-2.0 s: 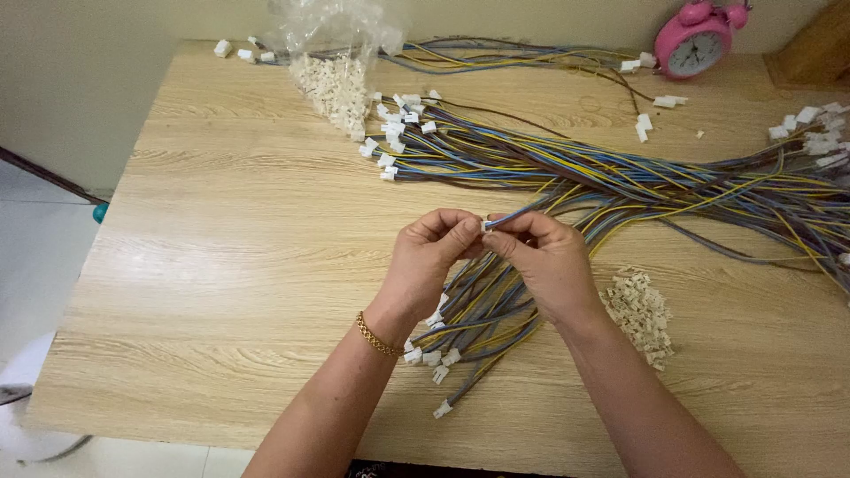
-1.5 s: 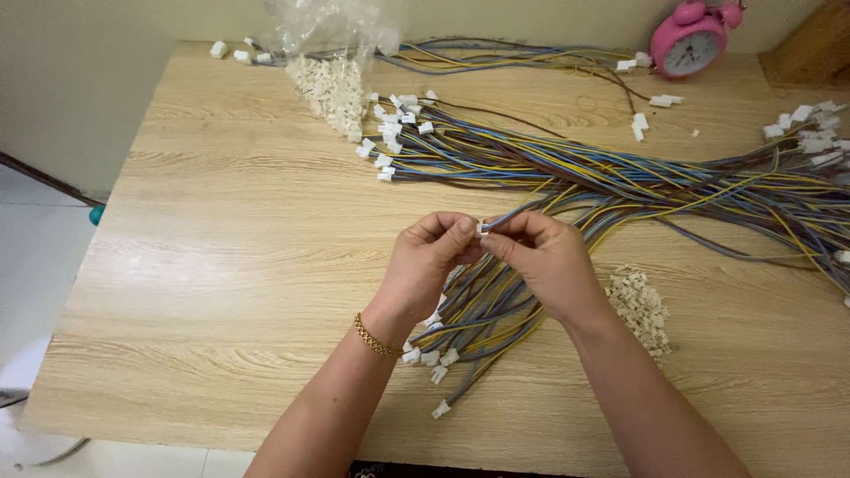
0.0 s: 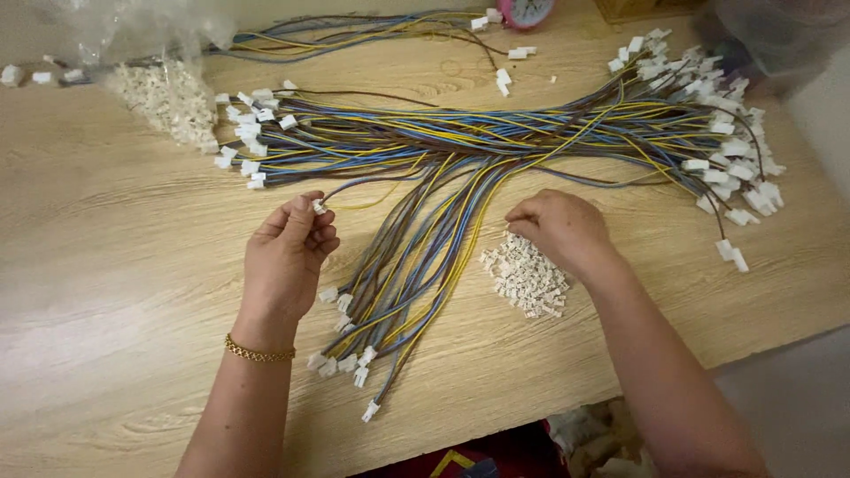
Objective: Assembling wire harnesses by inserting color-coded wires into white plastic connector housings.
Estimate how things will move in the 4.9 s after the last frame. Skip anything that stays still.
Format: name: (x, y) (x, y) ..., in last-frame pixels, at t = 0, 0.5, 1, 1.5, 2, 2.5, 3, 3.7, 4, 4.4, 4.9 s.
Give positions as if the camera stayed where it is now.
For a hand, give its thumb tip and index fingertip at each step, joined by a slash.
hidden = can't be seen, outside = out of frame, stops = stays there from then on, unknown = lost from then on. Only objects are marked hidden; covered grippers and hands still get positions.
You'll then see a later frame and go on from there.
blue, yellow and brown wire harness with white connectors: (353, 183) (360, 188) (373, 188) (382, 196) (387, 199) (387, 194) (390, 197) (392, 204) (392, 205) (388, 218) (361, 244)
small white plastic clip: hidden (516, 188) (409, 227) (389, 231) (382, 229) (381, 223) (373, 220) (366, 229) (366, 232) (361, 247) hidden
left hand: (301, 201)/(320, 199) (306, 208)/(322, 205) (321, 210)/(339, 205) (332, 215)/(350, 211) (338, 216)/(355, 215) (338, 217)/(358, 211) (338, 218)/(357, 212) (342, 226)/(350, 225) (348, 230)/(354, 231) (350, 247)/(355, 248) (266, 187)/(256, 165)
right hand: (511, 231)/(512, 222) (519, 194)/(521, 190) (423, 222)/(402, 218) (400, 217)/(388, 227) (399, 220)/(384, 222) (388, 230)/(381, 212) (380, 223)/(371, 215) (377, 237)/(369, 227) (375, 236)/(369, 229) (369, 250)/(367, 243) (540, 228)/(545, 210)

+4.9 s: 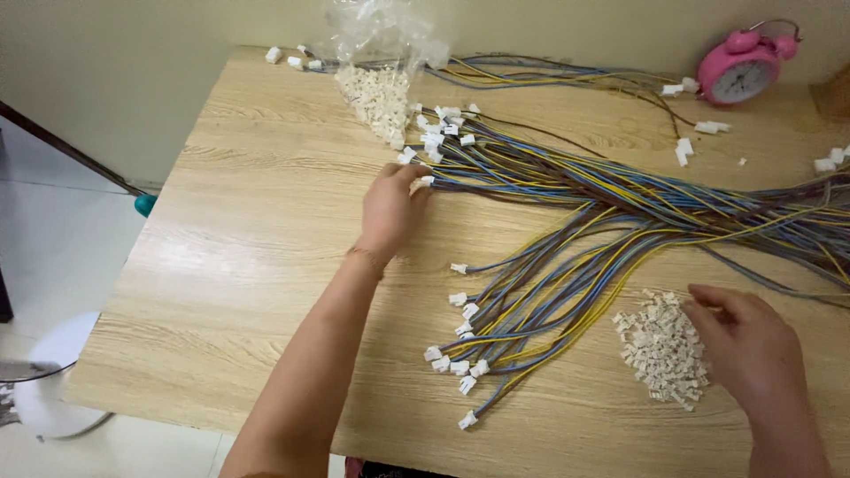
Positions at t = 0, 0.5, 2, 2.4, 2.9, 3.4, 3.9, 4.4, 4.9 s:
blue, yellow and brown wire harness with white connectors: hidden hidden (520, 213) (526, 221) (527, 224) (531, 225) (519, 218) (510, 222) (507, 242)
small white plastic clip: hidden hidden (546, 261) (523, 260) (521, 259) (530, 246) (519, 243) (527, 221) (522, 230)
left hand: (428, 191)/(426, 170) (432, 155)/(432, 144) (475, 227)/(488, 226) (485, 237)/(499, 233) (485, 239)/(499, 236) (484, 238)/(499, 242) (470, 226)/(482, 235) (477, 220)/(485, 228) (479, 236)/(484, 247)
right hand: (687, 310)/(697, 292) (692, 326)/(695, 315) (564, 259)/(552, 255) (537, 265)/(522, 248) (526, 267)/(520, 250) (533, 257)/(531, 239) (516, 251)/(518, 233) (520, 227)/(527, 211) (526, 236)/(524, 224)

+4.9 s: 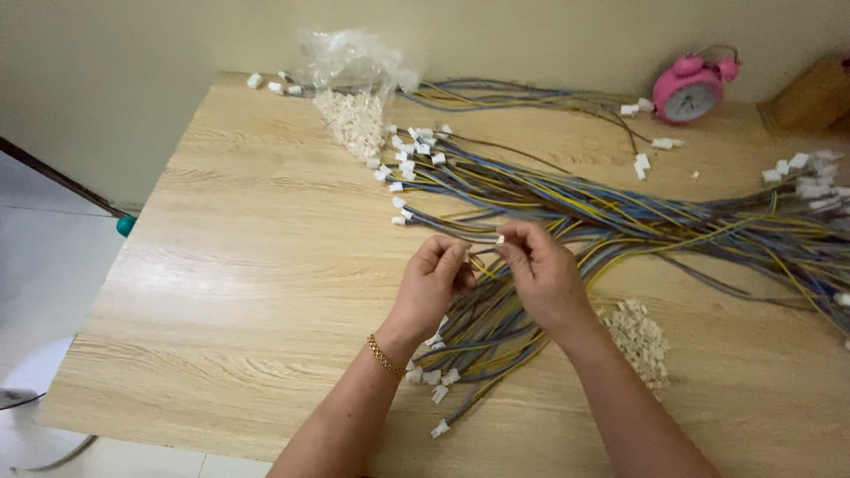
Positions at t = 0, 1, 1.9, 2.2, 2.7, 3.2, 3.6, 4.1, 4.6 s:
blue, yellow and brown wire harness with white connectors: (487, 251) (473, 257) (472, 259) (495, 247) (507, 249) (509, 250) (509, 248) (505, 252) (499, 251)
small white plastic clip: (501, 239) (485, 268) (482, 273) (491, 261) (483, 261) (483, 264) (482, 260) (477, 264) hidden
left hand: (460, 246)/(466, 256) (447, 248)/(456, 254) (452, 250)/(457, 258) (463, 255)/(472, 255) (469, 254)/(477, 260) (474, 262)/(480, 263) (472, 260)/(478, 259) (465, 264)/(471, 262) (458, 251)/(465, 250)
right hand: (504, 245)/(502, 233) (482, 274)/(486, 262) (485, 274)/(485, 266) (493, 267)/(490, 256) (491, 264)/(485, 262) (490, 270)/(487, 265) (487, 264)/(486, 265) (483, 270)/(479, 269) (573, 275)/(567, 268)

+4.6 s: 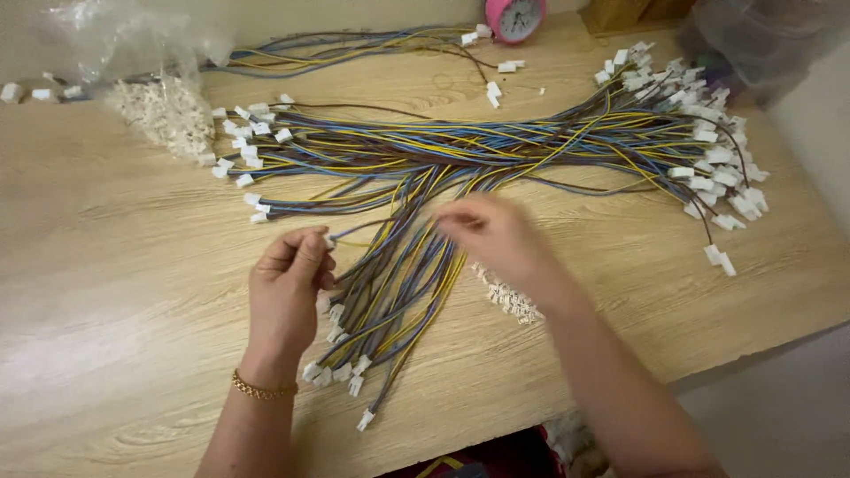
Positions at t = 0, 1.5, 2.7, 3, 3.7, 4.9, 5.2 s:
blue, yellow and brown wire harness with white connectors: (364, 226) (346, 213) (376, 227) (376, 229) (371, 232) (344, 266) (344, 266)
small white plastic clip: hidden (355, 254) (344, 254) (343, 252) (337, 257) hidden hidden
left hand: (318, 239)/(327, 235) (302, 239)/(322, 238) (327, 253)/(339, 252) (328, 253)/(337, 253) (321, 255)/(332, 256) (274, 193)/(269, 190) (281, 204)/(286, 198)
right hand: (440, 229)/(435, 223) (357, 262)/(339, 246) (353, 250)/(347, 247) (348, 254)/(342, 257) (346, 258)/(347, 262) (547, 230)/(550, 221) (504, 230)/(510, 220)

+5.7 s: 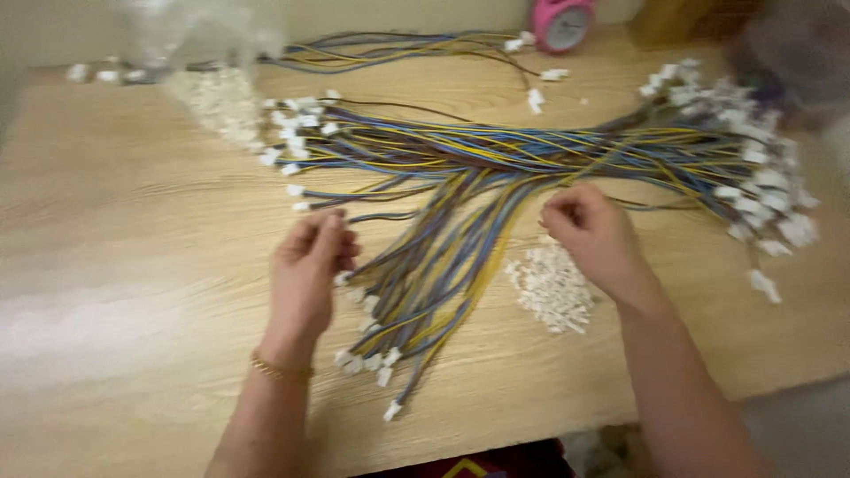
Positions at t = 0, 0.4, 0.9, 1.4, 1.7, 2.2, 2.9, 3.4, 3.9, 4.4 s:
blue, yellow and brown wire harness with white connectors: (377, 216) (396, 219) (398, 221) (397, 222) (400, 222) (380, 239) (393, 228) (405, 227) (406, 227) (406, 220)
small white plastic clip: hidden (428, 237) (408, 239) (408, 248) (394, 250) (388, 249) (386, 244) stops
left hand: (334, 220)/(344, 217) (352, 230)/(366, 225) (357, 233)/(371, 225) (358, 234)/(372, 226) (354, 232)/(371, 224) (356, 228)/(368, 231) (363, 237)/(370, 229) (369, 239)/(382, 233) (368, 237)/(379, 229) (362, 238)/(376, 226)
right hand: (542, 218)/(547, 218) (441, 238)/(430, 229) (423, 242)/(407, 235) (425, 246)/(412, 238) (404, 248)/(395, 236) (391, 252)/(380, 232) (396, 246)/(388, 244) (392, 242)/(390, 241) (395, 237)/(386, 234) (396, 241)/(388, 241)

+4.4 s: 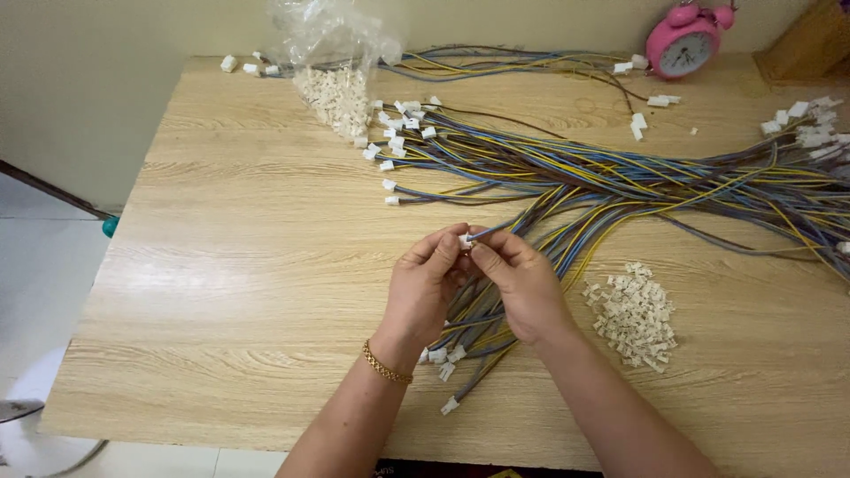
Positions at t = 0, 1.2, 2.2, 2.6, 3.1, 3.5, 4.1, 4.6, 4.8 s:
blue, yellow and brown wire harness with white connectors: (494, 228) (470, 223) (475, 212) (482, 214) (485, 213) (489, 214) (499, 226) stops
small white plastic clip: hidden hidden (635, 224) (479, 247) (495, 245) (477, 238) (472, 240) stops
left hand: (450, 239)/(464, 230) (426, 237)/(437, 224) (424, 225)/(440, 224) (434, 226)/(447, 225) (435, 228)/(448, 226) (440, 228)/(453, 226) (457, 237)/(464, 236) (449, 235)/(460, 234) (448, 236)/(459, 233)
right hand: (482, 247)/(473, 247) (601, 234)/(590, 226) (645, 226)/(634, 212) (491, 245)/(471, 239) (502, 242)/(485, 234) (492, 243)/(481, 237) (482, 239)/(473, 236) (476, 242)/(472, 246) (482, 245)/(474, 245)

